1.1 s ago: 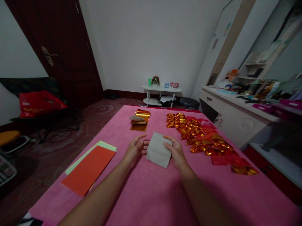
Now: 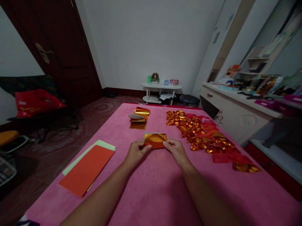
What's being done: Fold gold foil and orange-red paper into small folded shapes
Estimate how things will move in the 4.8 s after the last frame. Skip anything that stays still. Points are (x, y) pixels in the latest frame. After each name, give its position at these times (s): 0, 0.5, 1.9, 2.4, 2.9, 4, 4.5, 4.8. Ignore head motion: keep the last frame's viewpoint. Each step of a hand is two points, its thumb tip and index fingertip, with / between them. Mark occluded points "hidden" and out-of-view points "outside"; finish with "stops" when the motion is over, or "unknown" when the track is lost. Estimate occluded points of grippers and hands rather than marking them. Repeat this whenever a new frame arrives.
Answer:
gold foil sheet with grey back: (155, 141) (156, 144) (157, 146) (156, 151) (157, 153) (154, 152) stops
left hand: (151, 145)/(153, 145) (152, 145)/(153, 145) (150, 144)/(145, 137) (147, 144)/(147, 141) (154, 153)/(156, 154) (179, 171)/(172, 148) (155, 169)/(149, 148) (156, 161)/(161, 153)
right hand: (163, 142)/(164, 147) (163, 142)/(163, 144) (167, 140)/(169, 137) (164, 143)/(165, 138) (165, 145)/(163, 141) (158, 165)/(156, 149) (155, 166)/(160, 149) (159, 164)/(160, 149)

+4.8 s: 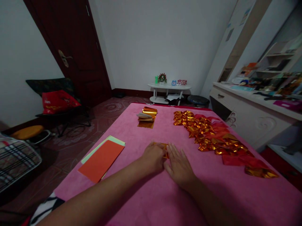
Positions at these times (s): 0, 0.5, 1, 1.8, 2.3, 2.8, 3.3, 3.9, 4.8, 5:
stack of grey-backed gold foil sheets: (147, 117) (150, 115) (148, 115) (151, 114) (147, 109) (143, 119) (140, 119) stops
left hand: (163, 158)/(168, 151) (150, 129)/(155, 115) (150, 124)/(152, 123) (154, 122)/(152, 120) (142, 110)/(140, 109) (136, 118)/(130, 112) (167, 170)/(166, 147) (162, 168)/(164, 148) (161, 151)/(157, 154) (165, 146)/(164, 148)
right hand: (165, 162)/(167, 147) (165, 162)/(167, 147) (165, 162)/(167, 147) (165, 162)/(167, 146) (165, 161)/(167, 146) (165, 162)/(167, 147) (166, 161)/(167, 146) (153, 163)/(161, 145) (164, 165)/(168, 148) (166, 164)/(168, 148)

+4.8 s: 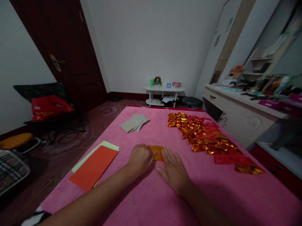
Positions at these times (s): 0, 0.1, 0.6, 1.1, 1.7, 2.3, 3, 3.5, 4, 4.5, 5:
left hand: (154, 154)/(152, 157) (159, 149)/(158, 150) (159, 147)/(159, 148) stops
right hand: (158, 168)/(162, 151) (160, 167)/(162, 151) (176, 141)/(171, 139) unknown

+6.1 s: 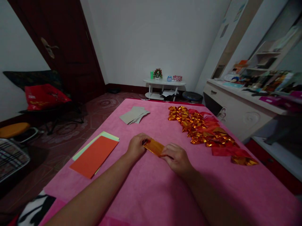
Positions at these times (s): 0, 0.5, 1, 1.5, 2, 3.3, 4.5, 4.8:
gold foil sheet with grey back: (154, 148) (159, 142) (159, 138) (160, 140) (159, 138) (162, 142) stops
left hand: (145, 145)/(152, 142) (149, 136)/(152, 132) (152, 140)/(151, 130) (152, 145)/(156, 144) (150, 145)/(156, 142) (156, 149)/(150, 151) (154, 145)/(156, 141) (156, 150)/(161, 150)
right hand: (163, 154)/(161, 156) (173, 147)/(166, 147) (171, 143)/(171, 135) (170, 146)/(166, 139) (173, 152)/(165, 136) (168, 151)/(170, 154) (170, 148)/(170, 147) (170, 151)/(163, 151)

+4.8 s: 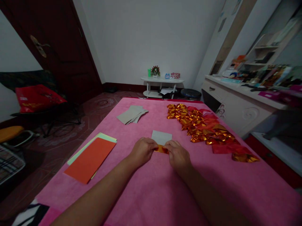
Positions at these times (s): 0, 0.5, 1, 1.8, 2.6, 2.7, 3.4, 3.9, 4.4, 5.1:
left hand: (155, 150)/(160, 150) (157, 150)/(159, 149) (155, 147)/(154, 149) (154, 150)/(157, 152) (156, 150)/(160, 151) (153, 148)/(156, 148) (151, 143)/(153, 143) (155, 142)/(153, 133) (153, 139)/(149, 128) (156, 145)/(156, 136)
right hand: (170, 151)/(163, 151) (168, 151)/(162, 150) (165, 149)/(164, 152) (165, 153)/(161, 154) (161, 153)/(161, 152) (164, 151)/(163, 153) (168, 146)/(166, 137) (172, 141)/(170, 141) (171, 139)/(174, 136) (166, 145)/(166, 139)

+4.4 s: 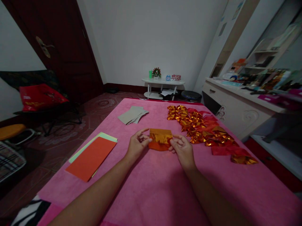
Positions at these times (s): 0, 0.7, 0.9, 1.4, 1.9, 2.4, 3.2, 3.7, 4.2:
gold foil sheet with grey back: (160, 139) (159, 146) (159, 147) (160, 147) (160, 148) (160, 146) (160, 135) (162, 135) (162, 136)
left hand: (153, 139)/(149, 129) (156, 145)/(156, 136) (156, 143)/(156, 140) (157, 145)/(158, 143) (157, 144)/(157, 139) (156, 140)/(156, 139) (156, 130)/(156, 131) (155, 129)/(156, 131) (154, 130)/(153, 132)
right hand: (171, 139)/(174, 137) (166, 146)/(166, 139) (166, 145)/(165, 141) (166, 145)/(169, 132) (167, 144)/(168, 136) (166, 141)/(168, 130) (167, 130)/(166, 129) (170, 130)/(171, 131) (171, 130)/(174, 127)

